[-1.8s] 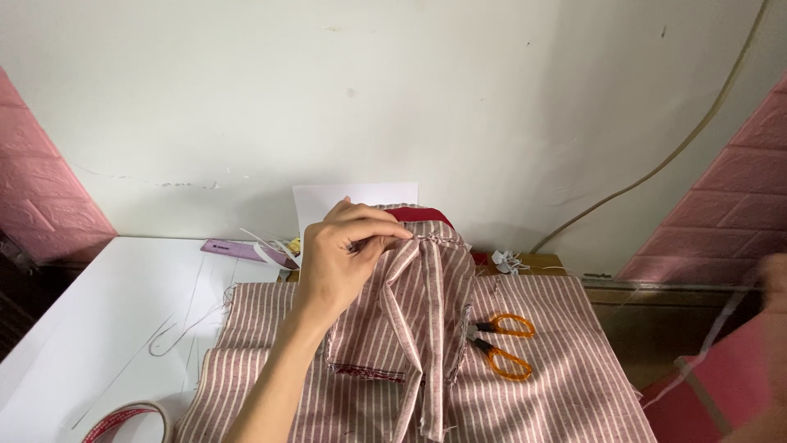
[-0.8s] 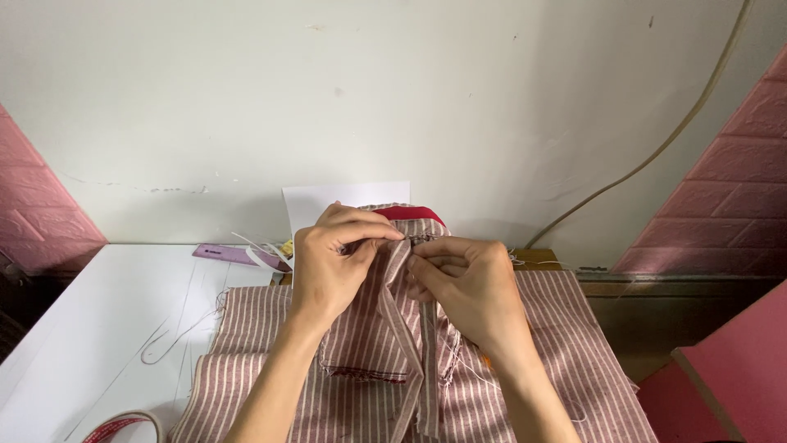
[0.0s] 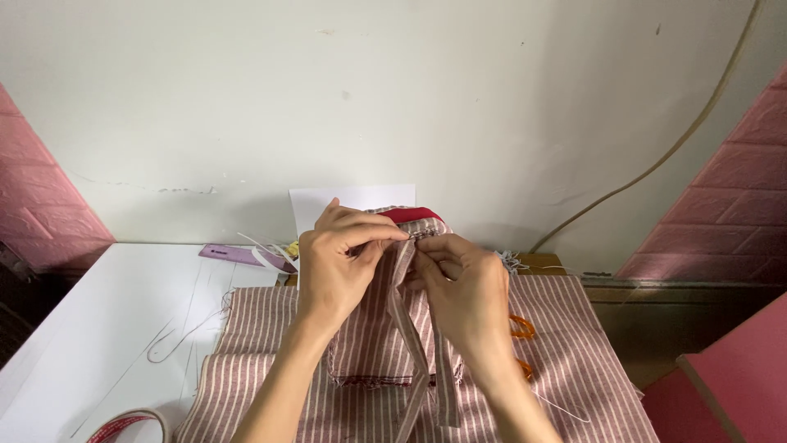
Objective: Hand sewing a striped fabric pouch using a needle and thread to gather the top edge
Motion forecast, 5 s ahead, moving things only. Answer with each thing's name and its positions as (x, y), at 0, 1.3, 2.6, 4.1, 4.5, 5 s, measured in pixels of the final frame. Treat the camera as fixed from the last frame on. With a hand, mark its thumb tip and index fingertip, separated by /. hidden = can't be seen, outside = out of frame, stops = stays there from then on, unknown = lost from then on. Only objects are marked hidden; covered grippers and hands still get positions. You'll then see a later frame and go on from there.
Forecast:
small pink striped fabric pouch with straps: (393, 305) (325, 251) (322, 279) (264, 258) (264, 259) (286, 256)
sewing needle with white thread: (416, 245) (574, 260) (524, 230) (537, 252) (551, 242) (493, 244)
left hand: (393, 231)/(405, 234) (275, 199)/(278, 188) (271, 200)/(285, 200) (185, 204)/(202, 192) (189, 205)/(204, 190) (233, 201)/(243, 188)
right hand: (414, 260)/(411, 252) (576, 262)/(559, 274) (541, 231)/(528, 226) (529, 267)/(546, 258) (560, 253)/(599, 233) (607, 410)/(579, 365)

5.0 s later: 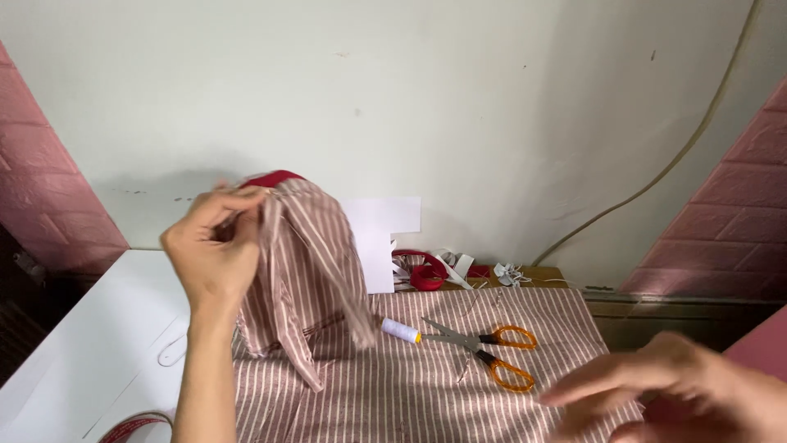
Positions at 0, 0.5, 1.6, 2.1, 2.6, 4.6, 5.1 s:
small pink striped fabric pouch with straps: (298, 265) (410, 315) (392, 313) (391, 313) (386, 312) stops
sewing needle with white thread: (496, 255) (442, 257) hidden hidden (636, 291) (760, 297) (633, 284)
left hand: (249, 211)/(259, 199) (423, 269)/(427, 269) (398, 249)/(407, 254) (402, 257)/(410, 243) (386, 256)/(402, 242) (372, 255)/(386, 256) (372, 244)/(390, 234)
right hand: (603, 411)/(577, 368) (447, 267)/(447, 263) unknown

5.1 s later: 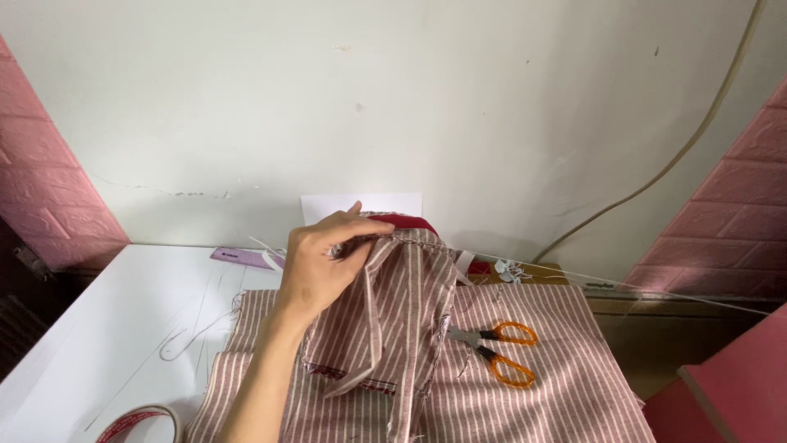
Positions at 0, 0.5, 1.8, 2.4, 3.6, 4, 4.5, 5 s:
sewing needle with white thread: (638, 283) (463, 264) (387, 258) (386, 254) (444, 261) (444, 277) (451, 212) (480, 232)
left hand: (373, 240)/(391, 231) (373, 242)/(379, 229) (363, 246)/(378, 235) (368, 246)/(380, 237) (370, 253)/(396, 242) (382, 253)/(402, 247) (371, 258)/(405, 250) (379, 249)/(404, 243)

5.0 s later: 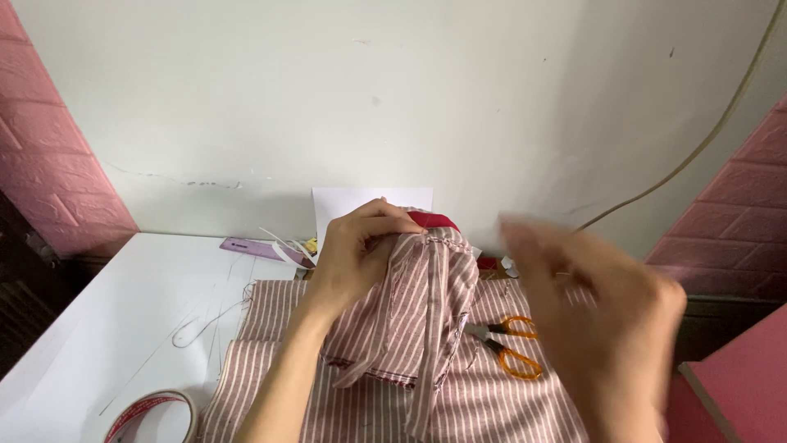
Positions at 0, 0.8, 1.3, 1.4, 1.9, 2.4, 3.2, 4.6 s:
small pink striped fabric pouch with straps: (403, 302) (409, 304) (399, 300) (392, 299) stops
sewing needle with white thread: (504, 223) (717, 255) (779, 279) (679, 271) (409, 248) (407, 250) (401, 253) (449, 270)
left hand: (398, 240)/(423, 234) (409, 238)/(432, 240) (388, 236)/(412, 229) (388, 236)/(407, 222) (391, 232)/(400, 218) (386, 234)/(399, 222) (383, 235)/(397, 225) (389, 239)/(405, 227)
right hand: (483, 269)/(478, 255) outside (753, 208)/(779, 196) (706, 214)/(732, 207) (418, 266)/(408, 261) (402, 261)/(404, 255) (402, 266)/(403, 259) (453, 276)/(447, 281)

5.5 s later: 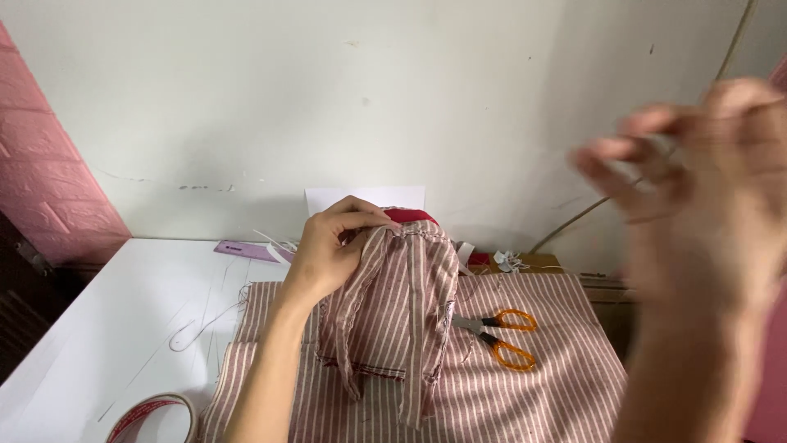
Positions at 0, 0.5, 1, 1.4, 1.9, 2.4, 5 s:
sewing needle with white thread: (652, 166) (534, 316) (454, 418) (483, 410) (470, 410) (388, 404) (422, 426)
left hand: (385, 239)/(397, 228) (372, 239)/(385, 221) (356, 259)/(378, 239) (393, 285)/(376, 282) (362, 322)/(347, 297) (387, 413)/(399, 413) (371, 393)/(372, 418)
right hand: (714, 106)/(676, 121) (771, 209)/(752, 252) outside/(458, 442) (484, 416)/(489, 417) (474, 417)/(471, 423) (483, 418)/(466, 409) outside

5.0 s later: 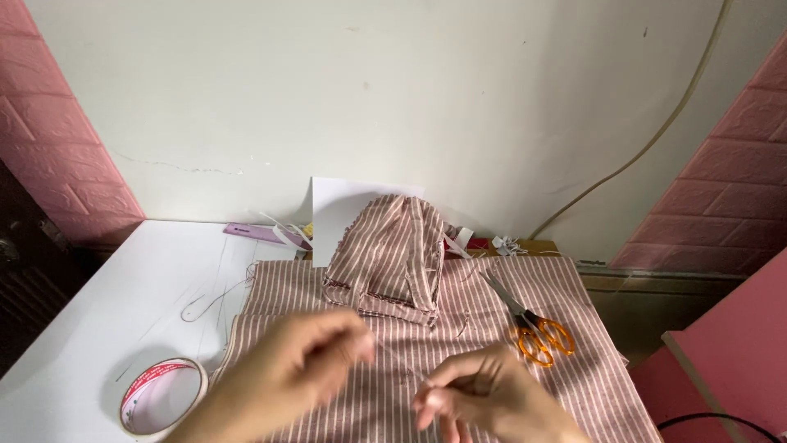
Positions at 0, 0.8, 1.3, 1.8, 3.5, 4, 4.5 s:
sewing needle with white thread: (416, 384) (481, 258) (420, 378) (415, 400) hidden (477, 321) (479, 269)
left hand: (369, 352)/(370, 376) (443, 439)/outside (360, 331)/(375, 332) (335, 301)/(353, 300) unknown
right hand: (421, 406)/(419, 413) (496, 275)/(490, 280) (422, 373)/(436, 384) (423, 413)/(420, 410) unknown

